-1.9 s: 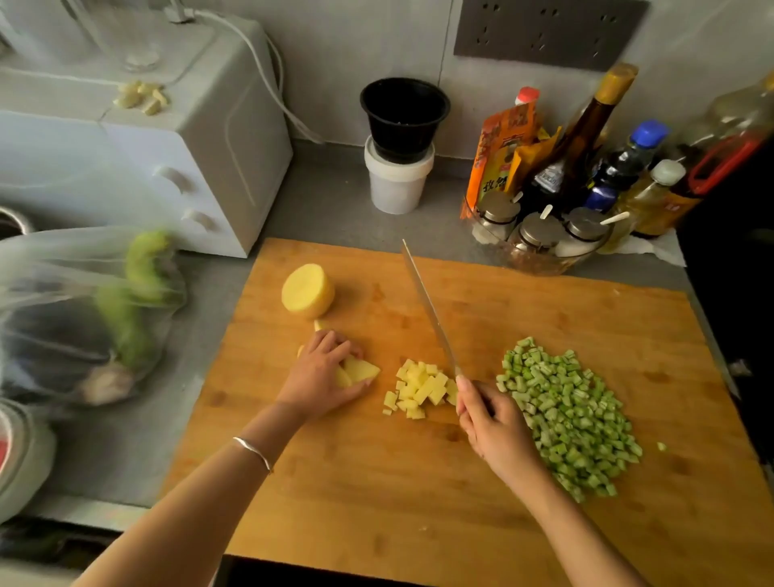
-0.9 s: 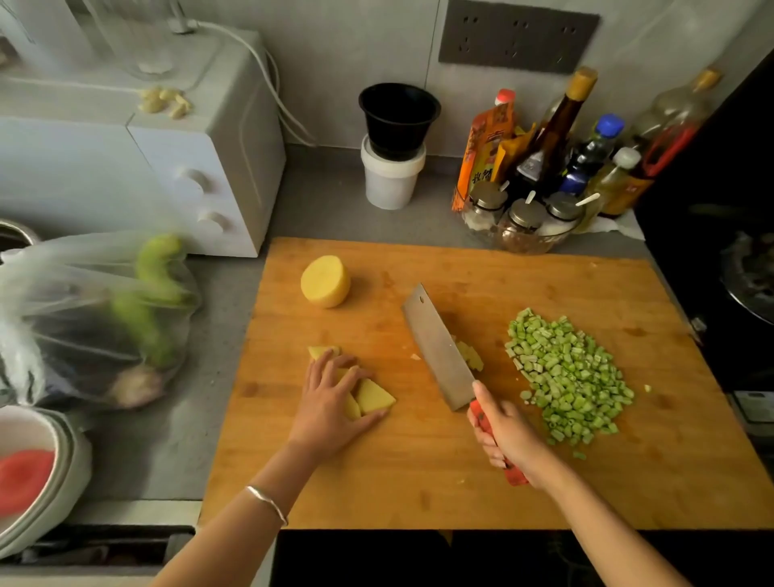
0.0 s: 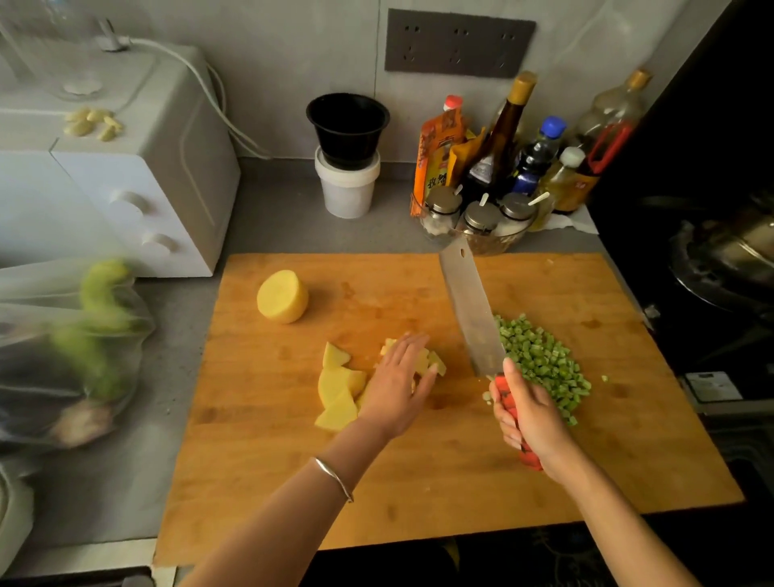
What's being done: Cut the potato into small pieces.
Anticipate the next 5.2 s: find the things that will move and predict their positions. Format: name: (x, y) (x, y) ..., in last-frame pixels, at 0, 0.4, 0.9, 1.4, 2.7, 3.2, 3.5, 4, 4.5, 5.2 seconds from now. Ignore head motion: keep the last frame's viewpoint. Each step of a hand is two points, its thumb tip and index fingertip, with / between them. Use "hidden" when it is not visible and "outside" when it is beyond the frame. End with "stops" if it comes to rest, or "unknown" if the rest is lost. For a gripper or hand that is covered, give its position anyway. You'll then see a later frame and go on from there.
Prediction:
cleaver with red handle: (478, 323) (507, 317) (487, 301) (469, 295) (440, 328) (435, 332) (451, 328) (443, 329) (463, 326) (460, 328)
pile of diced potato: (426, 361) (417, 360) (408, 309) (389, 300) stops
small potato wedge: (356, 381) (356, 381) (356, 381) (356, 381) (405, 371) (395, 374) (395, 374) (395, 373) (410, 372) (410, 364)
small potato wedge: (335, 356) (335, 356) (335, 356) (335, 356) (335, 356) (365, 354) (382, 354) (386, 352) (388, 358) (391, 367)
left hand: (438, 364)/(428, 335) (457, 377)/(431, 339) (430, 305)/(412, 294) (401, 369)/(380, 285) (401, 374)/(397, 358) (344, 336)/(339, 334) (375, 339)/(359, 331) (401, 384)/(385, 335) (408, 380)/(410, 352) (390, 375)/(390, 348)
right hand: (502, 362)/(495, 404) (538, 355)/(535, 396) (517, 337)/(515, 377) (498, 330)/(494, 366) (467, 369)/(462, 410) (464, 371)/(463, 412) (478, 367)/(475, 409) (471, 367)/(469, 410) (492, 366)/(489, 407) (490, 367)/(487, 408)

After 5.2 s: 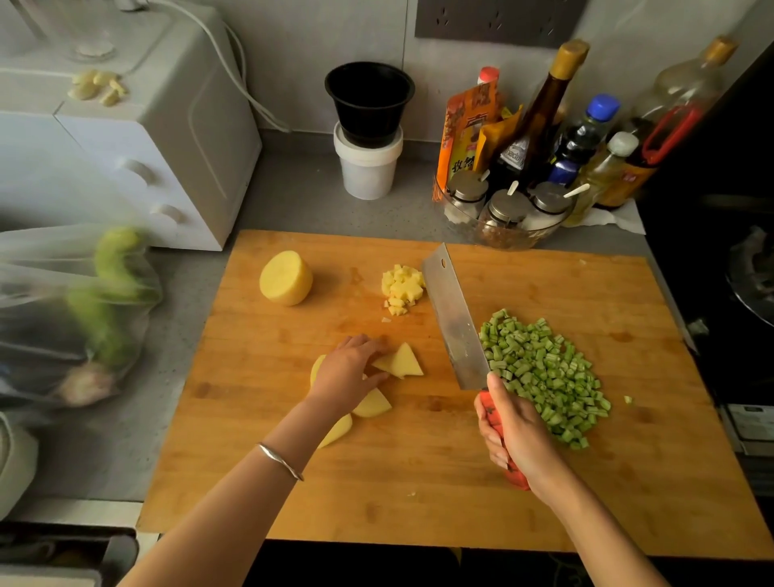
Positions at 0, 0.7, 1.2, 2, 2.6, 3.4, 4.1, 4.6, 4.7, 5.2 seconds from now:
cleaver with red handle: (460, 330) (439, 333) (437, 336) (423, 338) (425, 336) (424, 338) (415, 342) (415, 341) (417, 341) (417, 350)
small potato wedge: (408, 361) (406, 363) (327, 324) stops
small potato wedge: (386, 362) hidden hidden (316, 345) (316, 345) (304, 319) (316, 363) hidden hidden hidden
thick potato slice: (337, 430) (337, 430) (337, 430) (324, 394) (324, 378) (325, 368) (335, 362) (337, 363) stops
left hand: (385, 370)/(388, 342) (408, 365)/(416, 344) (324, 323)/(323, 308) (343, 389)/(343, 379) (346, 389)/(335, 341) (308, 327)/(303, 314) (341, 359)/(325, 338) (339, 370)/(339, 334) (337, 372)/(336, 332) (343, 383)/(344, 343)
right hand: (486, 376)/(479, 420) (466, 380)/(460, 422) (464, 381)/(459, 424) (450, 383)/(448, 426) (452, 381)/(449, 426) (451, 385)/(447, 428) (443, 386)/(442, 431) (442, 385)/(440, 431) (443, 386)/(441, 431) (442, 392)/(446, 432)

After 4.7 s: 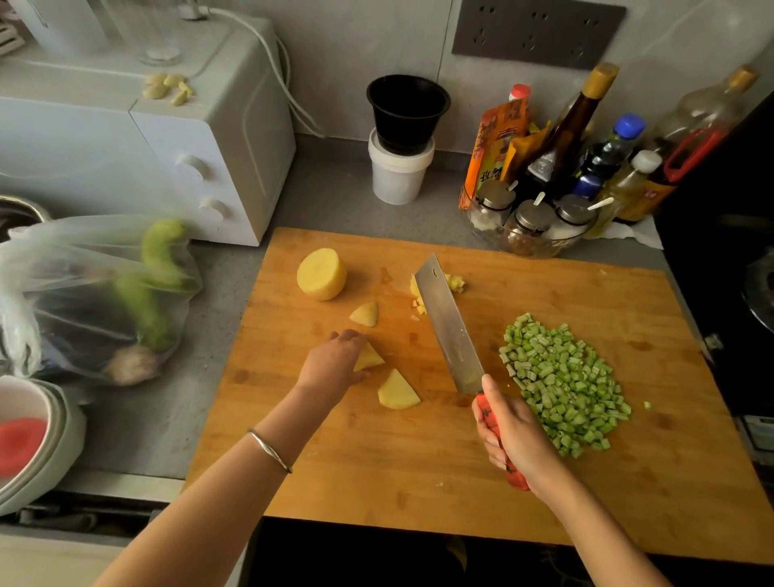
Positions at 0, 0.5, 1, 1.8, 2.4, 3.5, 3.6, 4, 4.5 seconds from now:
cleaver with red handle: (453, 336) (452, 345) (450, 346) (451, 347) (461, 394) (466, 378) (462, 377) (442, 378) (443, 377)
thick potato slice: (368, 357) (370, 362) (383, 370) (365, 328) (421, 391) (423, 385) stops
triangular potato slice: (397, 391) (397, 391) (397, 391) (369, 335) (353, 339) stops
left hand: (369, 365)/(368, 328) (374, 376)/(376, 338) (392, 386)/(389, 349) (376, 339)/(364, 310) (428, 406)/(412, 376) (434, 404)/(424, 360) (438, 403)/(420, 359) (432, 406)/(411, 378) (430, 399)/(420, 363)
right hand: (479, 379)/(475, 422) (477, 385)/(478, 425) (474, 385)/(475, 425) (474, 386)/(474, 429) (485, 434)/(490, 477) (487, 413)/(489, 459) (482, 412)/(485, 458) (459, 413)/(466, 460) (461, 411)/(471, 459)

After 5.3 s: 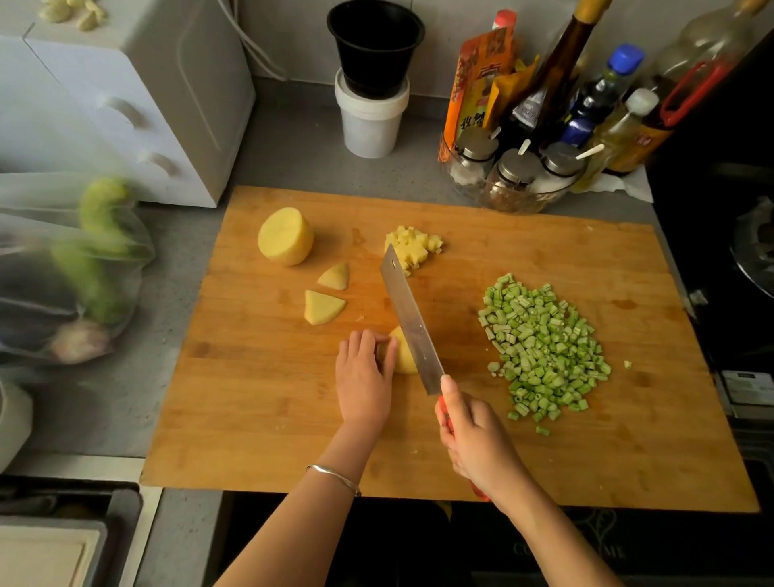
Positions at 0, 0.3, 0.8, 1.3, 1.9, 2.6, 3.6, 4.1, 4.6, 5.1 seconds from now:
cleaver with red handle: (416, 334) (412, 336) (403, 333) (402, 324) (404, 330) (391, 329) (390, 325) (383, 328) stops
left hand: (392, 341)/(383, 345) (391, 342)/(383, 347) (391, 341)/(383, 351) (395, 347)/(382, 340) (388, 370)/(381, 347) (386, 375)/(384, 356) (370, 385)/(365, 358) (369, 384)/(366, 364) (372, 384)/(370, 361) (376, 384)/(380, 354)
right hand: (442, 377)/(445, 423) (435, 376)/(441, 427) (422, 374)/(426, 425) (421, 352)/(429, 401) (426, 369)/(432, 419) (413, 366)/(417, 418) (411, 362)/(419, 415) (403, 363)/(411, 415) (399, 364)/(403, 414) (395, 365)/(398, 413)

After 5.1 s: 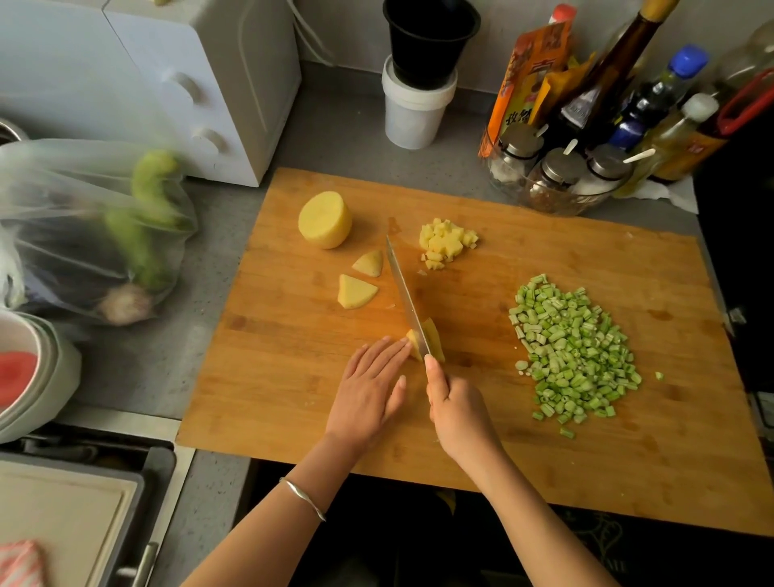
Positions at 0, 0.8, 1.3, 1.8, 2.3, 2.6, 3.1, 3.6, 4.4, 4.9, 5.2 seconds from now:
cleaver with red handle: (412, 313) (444, 299) (486, 289) (492, 296) (507, 300) (513, 301) (521, 298) (516, 301) (478, 318) (468, 317) (474, 313)
left hand: (405, 371)/(409, 342) (406, 365)/(407, 331) (444, 354)/(452, 298) (460, 322)/(442, 301) (442, 324)/(446, 308) (444, 324)/(452, 307) (450, 342)/(463, 335) (438, 360)/(445, 330) (434, 355)/(425, 317) (440, 347)/(418, 307) (435, 344)/(417, 316)
right hand: (428, 353)/(427, 401) (470, 338)/(464, 388) (511, 331)/(503, 381) (513, 336)/(507, 386) (527, 339)/(517, 388) (533, 341)/(522, 387) (539, 337)/(528, 385) (534, 341)/(524, 389) (498, 354)/(491, 402) (486, 351)/(488, 397) (497, 357)/(496, 402)

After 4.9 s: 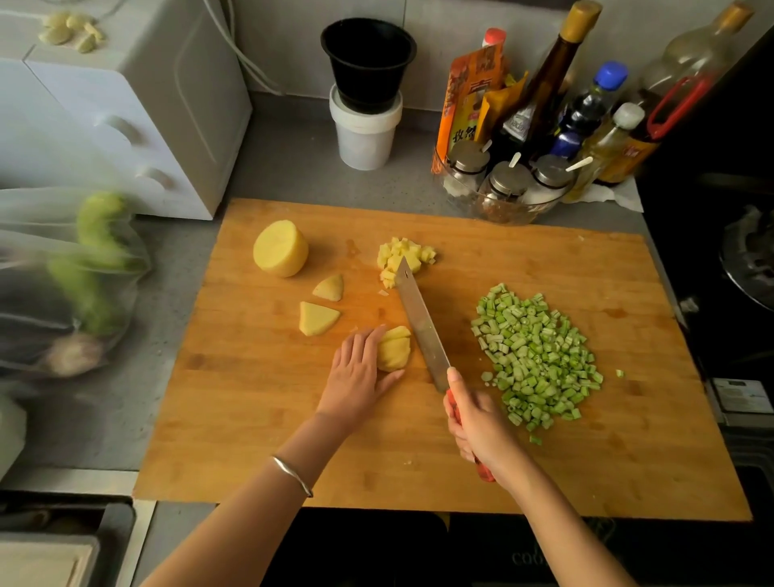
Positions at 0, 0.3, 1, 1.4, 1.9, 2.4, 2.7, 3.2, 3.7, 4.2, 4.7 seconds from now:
cleaver with red handle: (426, 335) (431, 332) (440, 333) (425, 357) (422, 358) (410, 337) (404, 341) (405, 322) (392, 328) (389, 317) (383, 323)
left hand: (404, 367)/(381, 327) (399, 364)/(381, 336) (390, 294)/(385, 284) (400, 363)/(381, 336) (406, 365)/(388, 328) (378, 345)/(368, 344) (379, 345)/(373, 343) (378, 340)/(362, 324) (379, 346)/(369, 335) (381, 346)/(371, 337) (360, 356)/(355, 341)
right hand: (446, 368)/(452, 415) (455, 374)/(460, 419) (466, 373)/(472, 418) (449, 390)/(459, 439) (442, 392)/(452, 440) (433, 378)/(436, 427) (424, 376)/(431, 429) (427, 360)/(433, 411) (413, 365)/(420, 417) (406, 345)/(412, 397) (403, 361)/(412, 413)

